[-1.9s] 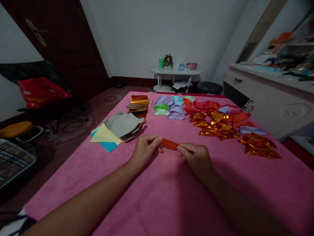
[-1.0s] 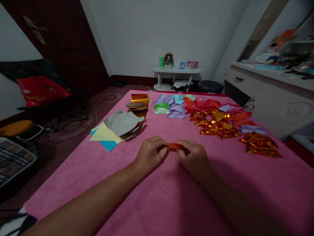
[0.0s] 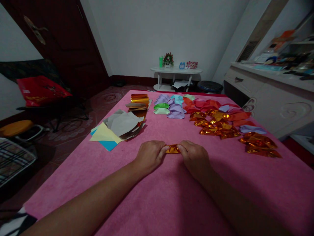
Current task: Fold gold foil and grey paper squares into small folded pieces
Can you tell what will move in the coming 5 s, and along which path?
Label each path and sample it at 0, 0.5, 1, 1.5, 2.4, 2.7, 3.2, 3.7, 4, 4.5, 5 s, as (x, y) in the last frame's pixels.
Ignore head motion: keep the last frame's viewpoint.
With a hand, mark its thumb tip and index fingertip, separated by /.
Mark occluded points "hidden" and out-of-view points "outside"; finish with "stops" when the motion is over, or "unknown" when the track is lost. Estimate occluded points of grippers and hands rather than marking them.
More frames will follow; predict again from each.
small folded gold foil piece: (172, 149) (174, 151) (175, 152) (171, 153) (175, 151) (170, 150) (229, 135) (251, 140) hidden hidden hidden
left hand: (169, 147)/(165, 153) (170, 150)/(162, 160) (170, 151)/(161, 161) (168, 144)/(162, 158) (170, 145)/(164, 157) (165, 140)/(160, 154) (166, 140)/(165, 155) (167, 140)/(166, 154) (170, 144)/(166, 154) (172, 147)/(168, 154) (138, 113)/(142, 113)
right hand: (181, 145)/(180, 152) (180, 146)/(180, 154) (181, 146)/(185, 157) (180, 150)/(181, 160) (183, 146)/(188, 158) (178, 149)/(183, 161) (240, 133)/(234, 130) (263, 137)/(252, 130) (189, 151)/(182, 155) stops

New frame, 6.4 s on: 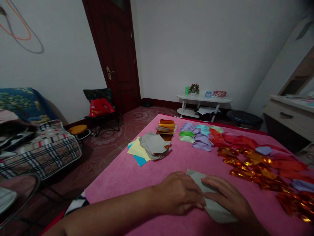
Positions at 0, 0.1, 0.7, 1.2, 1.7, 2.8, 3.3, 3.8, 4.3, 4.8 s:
gold foil sheet with grey back: (209, 195) (208, 192) (202, 185) (203, 185) (202, 180) (201, 175) (201, 177) (204, 177) (205, 179) (205, 180)
left hand: (202, 211)/(207, 207) (204, 213)/(207, 199) (195, 186)/(187, 183) (199, 186)/(193, 165) (196, 174)/(193, 174) (193, 167)/(190, 159) (193, 167)/(193, 164) (194, 167)/(193, 170) stops
right hand: (212, 203)/(205, 193) (215, 206)/(207, 196) (211, 181)/(213, 183) (206, 179)/(206, 174) (208, 174)/(212, 164) (213, 171)/(216, 167) (214, 172)/(217, 172) (219, 171)/(219, 172) (220, 171)/(221, 174) (219, 171)/(221, 175)

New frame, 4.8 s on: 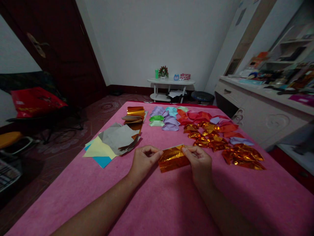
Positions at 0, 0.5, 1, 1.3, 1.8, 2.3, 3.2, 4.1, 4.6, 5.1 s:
gold foil sheet with grey back: (173, 159) (171, 162) (170, 164) (173, 163) (174, 164) (175, 163) (165, 162) (167, 166) (167, 165) (179, 159)
left hand: (162, 152)/(161, 156) (162, 153)/(158, 157) (158, 159)/(162, 159) (163, 160)/(165, 159) (169, 160)/(168, 157) (170, 157)/(171, 149) (190, 201)/(178, 157) unknown
right hand: (184, 149)/(185, 151) (181, 149)/(184, 154) (179, 156)/(180, 156) (179, 156)/(180, 156) (179, 155)/(180, 157) (149, 167)/(159, 143) (175, 171)/(169, 156) (179, 178)/(171, 154) (181, 173)/(170, 156) (180, 161)/(178, 168)

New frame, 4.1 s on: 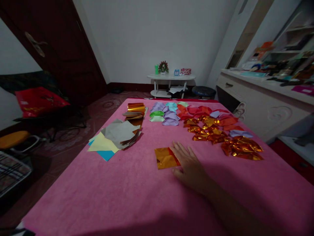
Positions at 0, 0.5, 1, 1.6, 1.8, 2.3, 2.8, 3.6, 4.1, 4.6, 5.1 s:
gold foil sheet with grey back: (167, 158) (167, 157) (178, 151) (173, 158) (172, 172) (172, 172) (172, 177) (173, 145) (173, 145) (172, 146) (170, 153)
right hand: (178, 169)/(171, 147) (180, 165)/(170, 149) (179, 153)/(178, 159) (180, 152)/(178, 157) (173, 162)/(178, 170) (178, 158)/(183, 169) (172, 163)/(177, 173) (181, 149)/(180, 147) (180, 149)/(180, 147) (179, 150)/(178, 148) (182, 149)/(172, 145)

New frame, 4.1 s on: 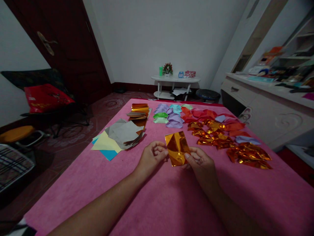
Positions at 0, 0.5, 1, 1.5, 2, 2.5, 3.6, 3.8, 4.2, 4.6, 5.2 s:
gold foil sheet with grey back: (177, 149) (176, 149) (175, 157) (174, 160) (176, 151) (176, 151) (175, 152) (175, 152) (174, 154) stops
left hand: (169, 151)/(165, 147) (171, 153)/(171, 152) (173, 155)/(176, 155) (174, 156)/(177, 155) (166, 148)/(166, 150) (165, 148)/(166, 150) (165, 148)/(165, 150) (166, 148)/(165, 150) (169, 152)/(169, 155) (171, 154)/(170, 158) (170, 154)/(170, 157)
right hand: (185, 152)/(185, 150) (183, 153)/(183, 152) (187, 153)/(176, 149) (183, 156)/(179, 147) (193, 150)/(190, 147) (192, 151)/(190, 148) (191, 151)/(189, 148) (189, 151)/(188, 150) (184, 154)/(184, 154) (182, 156)/(181, 156) (181, 156)/(181, 156)

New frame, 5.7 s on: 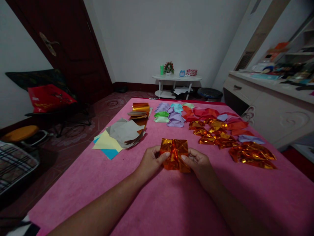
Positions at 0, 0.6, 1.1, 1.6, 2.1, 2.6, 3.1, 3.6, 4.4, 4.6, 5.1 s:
gold foil sheet with grey back: (175, 155) (175, 155) (174, 154) (175, 154) (176, 150) (176, 150) (176, 157) (158, 142) (152, 145) (148, 143) (147, 142)
left hand: (172, 154)/(171, 157) (171, 153)/(171, 155) (171, 153)/(171, 155) (171, 153)/(171, 153) (166, 147)/(165, 148) (165, 146)/(165, 146) (177, 161)/(179, 161) (156, 142)/(151, 134) (152, 146)/(156, 145) (148, 145)/(151, 141) (152, 146)/(151, 135)
right hand: (181, 155)/(180, 154) (181, 156)/(181, 155) (181, 156)/(180, 156) (182, 157)/(182, 156) (191, 151)/(189, 150) (189, 151)/(189, 150) (178, 161)/(174, 155) (178, 159)/(176, 154) (177, 160)/(174, 158) stops

